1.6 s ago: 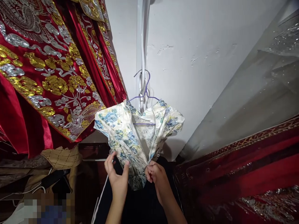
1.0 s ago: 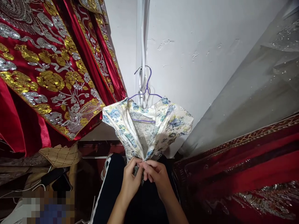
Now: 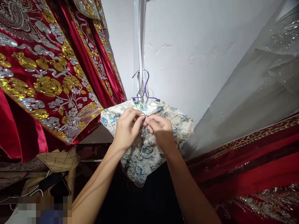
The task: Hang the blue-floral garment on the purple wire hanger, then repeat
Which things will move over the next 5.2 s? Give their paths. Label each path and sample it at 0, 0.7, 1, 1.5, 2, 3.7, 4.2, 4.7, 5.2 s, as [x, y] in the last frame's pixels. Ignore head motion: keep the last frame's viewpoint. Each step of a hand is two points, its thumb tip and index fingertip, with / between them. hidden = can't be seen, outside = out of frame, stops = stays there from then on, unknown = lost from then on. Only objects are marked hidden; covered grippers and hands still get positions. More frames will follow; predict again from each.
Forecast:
blue-floral garment: [145, 142] [144, 137] [139, 154] [139, 169] [129, 159] [167, 161] [108, 184] [99, 178] [128, 135]
purple wire hanger: [145, 101] [145, 101] [145, 101] [145, 101] [145, 101] [148, 105] [114, 139] [111, 132] [136, 91]
left hand: [144, 118]/[146, 118] [106, 138]/[107, 140] [128, 148]/[128, 149] [139, 148]/[139, 130] [112, 162]/[103, 166] [115, 108]/[121, 94] [122, 127]/[110, 148] [109, 107]/[100, 132] [86, 127]/[108, 123]
right hand: [146, 119]/[145, 126] [147, 157]/[146, 168] [147, 156]/[142, 165] [139, 153]/[133, 143] [143, 122]/[143, 122] [181, 133]/[171, 139] [144, 147]/[142, 120] [143, 147]/[135, 121] [162, 107]/[156, 87]

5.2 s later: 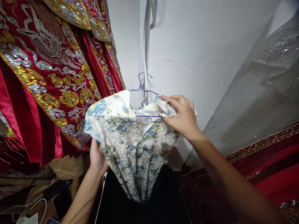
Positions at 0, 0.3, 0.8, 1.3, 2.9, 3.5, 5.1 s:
blue-floral garment: [135, 142] [142, 151] [139, 152] [138, 149] [146, 149] [141, 144] [142, 164]
purple wire hanger: [142, 101] [142, 117] stops
left hand: [98, 134]/[116, 130] [129, 160]/[124, 153] [133, 172]/[131, 163] [128, 168]/[114, 161] [147, 124]/[148, 125] [93, 145]/[95, 144] [117, 168]/[114, 172]
right hand: [167, 115]/[161, 98] [171, 142]/[162, 130] [147, 169]/[148, 180] [151, 171]/[152, 183] [149, 126]/[150, 131] [149, 160]/[149, 168] [162, 134]/[156, 133]

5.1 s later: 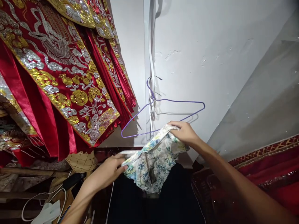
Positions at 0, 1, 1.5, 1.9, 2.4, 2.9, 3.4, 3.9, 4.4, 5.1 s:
blue-floral garment: [152, 161] [163, 150] [163, 147] [158, 139] [146, 178] [143, 145] [155, 147] [150, 146] [147, 146] [155, 139]
purple wire hanger: [159, 113] [159, 111] [151, 108] [149, 105] [132, 136] [165, 109] [155, 112] stops
left hand: [127, 164]/[124, 167] [128, 118]/[131, 116] [131, 107]/[132, 105] [129, 112]/[130, 113] [146, 122]/[146, 124] [135, 129]/[139, 127] [147, 177]/[142, 159] [149, 180]/[144, 166] [147, 177]/[140, 166] [163, 173]/[163, 170]
right hand: [171, 131]/[165, 129] [199, 122]/[205, 106] unknown

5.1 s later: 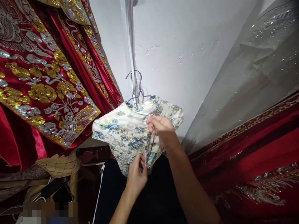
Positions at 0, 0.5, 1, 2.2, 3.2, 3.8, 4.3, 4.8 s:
blue-floral garment: [136, 134] [138, 136] [133, 132] [135, 150] [136, 148] [136, 150] [155, 139] [151, 164]
purple wire hanger: [140, 100] [140, 100] [140, 100] [140, 100] [147, 110] [145, 110] [139, 101] [134, 115]
left hand: [145, 165]/[145, 162] [136, 118]/[138, 113] unknown
right hand: [148, 121]/[146, 126] [141, 119]/[140, 124] [141, 150]/[142, 156] [142, 121]/[138, 113] [155, 131]/[153, 131] [161, 133]/[158, 121] unknown

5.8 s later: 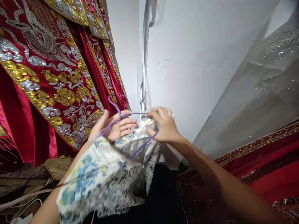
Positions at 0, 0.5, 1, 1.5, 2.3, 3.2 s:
blue-floral garment: [114, 171] [136, 150] [137, 148] [138, 141] [140, 144] [146, 145]
purple wire hanger: [127, 128] [140, 116] stops
left hand: [108, 108]/[125, 120] [105, 152]/[119, 149] [122, 164]/[125, 158] [141, 178]/[140, 169] [139, 151]/[140, 147] [114, 153]/[118, 151]
right hand: [148, 125]/[145, 117] [159, 131]/[154, 121] [141, 169]/[139, 181] [143, 172]/[143, 186] [147, 121]/[143, 128] [140, 171]/[140, 183]

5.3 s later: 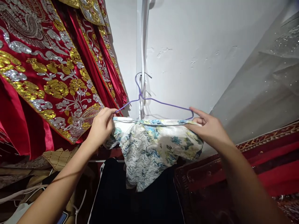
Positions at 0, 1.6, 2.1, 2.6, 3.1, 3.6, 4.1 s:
blue-floral garment: [149, 146] [111, 164] [140, 136] [135, 143] [135, 141] [140, 133] [139, 136]
purple wire hanger: [149, 110] [133, 124] [148, 101] [141, 109] stops
left hand: [113, 116]/[120, 113] [119, 123]/[127, 118] [131, 154]/[130, 146] [124, 156]/[123, 149] [124, 164]/[127, 159] [140, 165]/[142, 167] [141, 163]/[141, 164]

